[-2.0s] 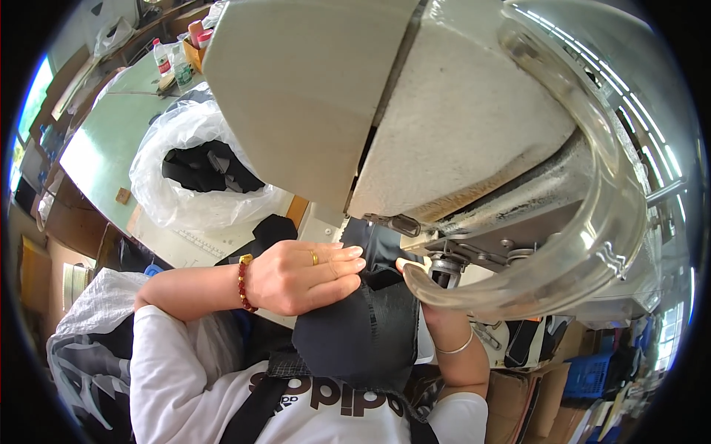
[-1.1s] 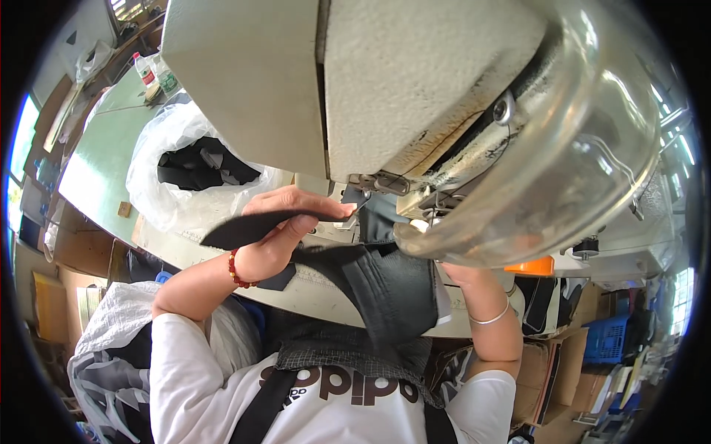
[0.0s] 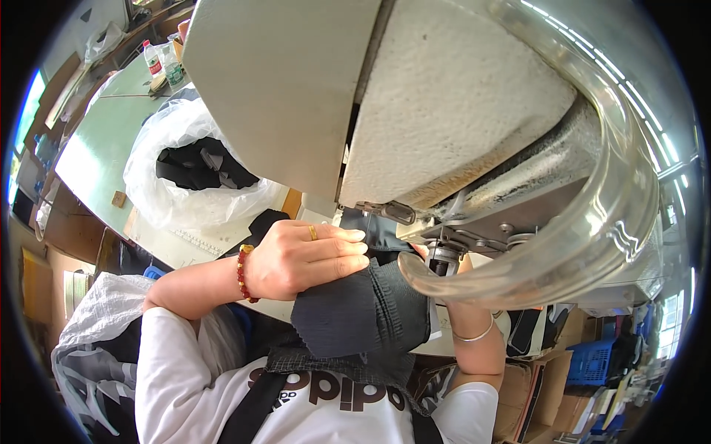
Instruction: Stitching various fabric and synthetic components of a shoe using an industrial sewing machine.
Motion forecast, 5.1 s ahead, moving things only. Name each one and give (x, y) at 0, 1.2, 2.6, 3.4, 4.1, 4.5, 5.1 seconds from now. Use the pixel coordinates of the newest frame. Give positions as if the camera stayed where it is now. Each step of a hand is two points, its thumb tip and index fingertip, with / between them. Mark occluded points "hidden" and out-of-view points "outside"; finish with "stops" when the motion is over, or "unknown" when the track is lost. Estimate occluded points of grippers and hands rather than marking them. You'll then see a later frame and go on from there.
black fabric and synthetic shoe upper: (367, 294) (352, 254) (354, 267) (336, 269) (346, 264) (344, 269) (352, 254)
left hand: (341, 271)/(359, 256) (351, 249)/(358, 231) (344, 265)/(354, 248) (328, 271)/(333, 246) (322, 252)/(329, 237) (327, 271)/(342, 244) (333, 243)/(341, 222)
right hand: (433, 246)/(422, 240) (343, 347)/(368, 285) (377, 308)/(381, 294) (383, 314)/(378, 287) (371, 316)/(371, 287) (370, 312)/(378, 276) (390, 291)/(387, 279)

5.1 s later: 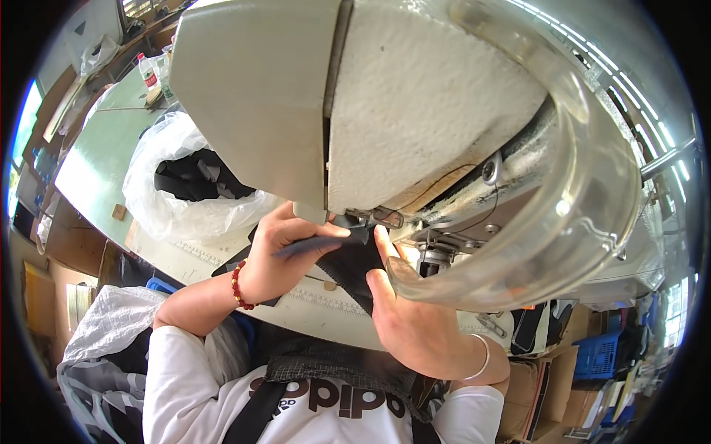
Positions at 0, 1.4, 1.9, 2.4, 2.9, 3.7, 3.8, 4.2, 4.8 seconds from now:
black fabric and synthetic shoe upper: (350, 260) (342, 254) (330, 269) (336, 268) (339, 271) (341, 269) (344, 265) (345, 263) (348, 252)
left hand: (331, 249)/(338, 229) (313, 234)/(322, 221) (325, 275)/(343, 249) (325, 265)/(345, 248) (326, 266)/(350, 249) (327, 272)/(351, 245) (327, 276)/(347, 246) (332, 272)/(349, 240) (330, 222)/(330, 202)
right hand: (389, 295)/(386, 283) (388, 296)/(382, 262) (388, 299)/(383, 266) (389, 300)/(383, 268) (395, 294)/(389, 264) (425, 264)/(393, 249) (436, 252)/(395, 249) (430, 303)/(421, 286) (438, 260)/(400, 250)

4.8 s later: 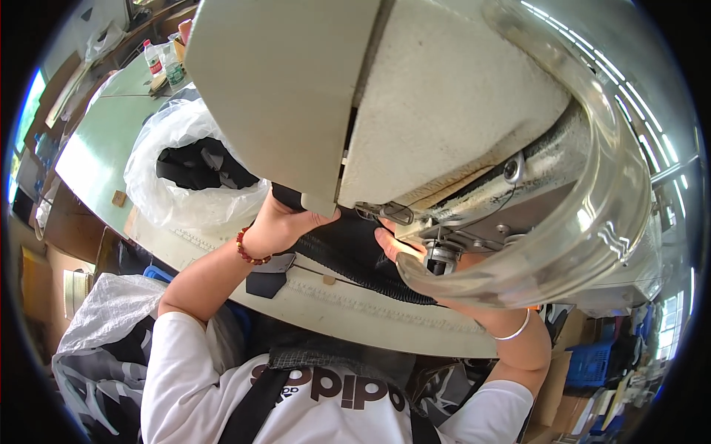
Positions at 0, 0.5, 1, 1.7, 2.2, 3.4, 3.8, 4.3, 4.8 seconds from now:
left hand: (334, 215)/(335, 195) (327, 233)/(347, 227) (324, 235)/(351, 223) (319, 225)/(352, 220) (319, 208)/(334, 200) (325, 229)/(349, 217) (325, 239)/(351, 222) (323, 239)/(352, 222) (320, 234)/(347, 221)
right hand: (440, 259)/(402, 247) (422, 264)/(400, 240) (398, 294)/(384, 270) (385, 264)/(383, 247) (403, 276)/(401, 275) (420, 262)/(402, 251) (419, 266)/(427, 250) (451, 235)/(423, 223) (390, 269)/(381, 259)

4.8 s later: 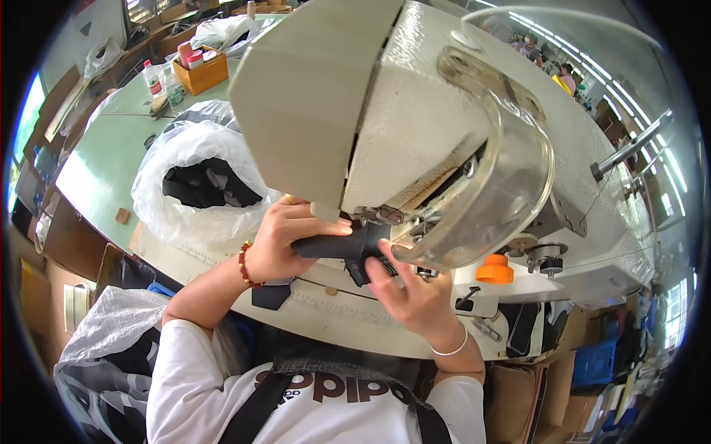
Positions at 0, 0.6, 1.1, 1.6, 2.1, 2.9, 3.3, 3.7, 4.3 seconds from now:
left hand: (322, 244)/(347, 231) (313, 258)/(323, 248) (313, 273)/(332, 263) (311, 263)/(332, 252) (324, 250)/(344, 238) (333, 256)/(343, 252) (331, 245)/(336, 238) (334, 266)/(339, 258) (328, 252)/(345, 244)
right hand: (388, 276)/(378, 266) (373, 275)/(367, 282) (383, 272)/(369, 275) (380, 260)/(368, 261) (387, 252)/(375, 251) (389, 257)/(376, 251) (378, 267)/(372, 269) (379, 265)/(372, 260) (390, 258)/(381, 245)

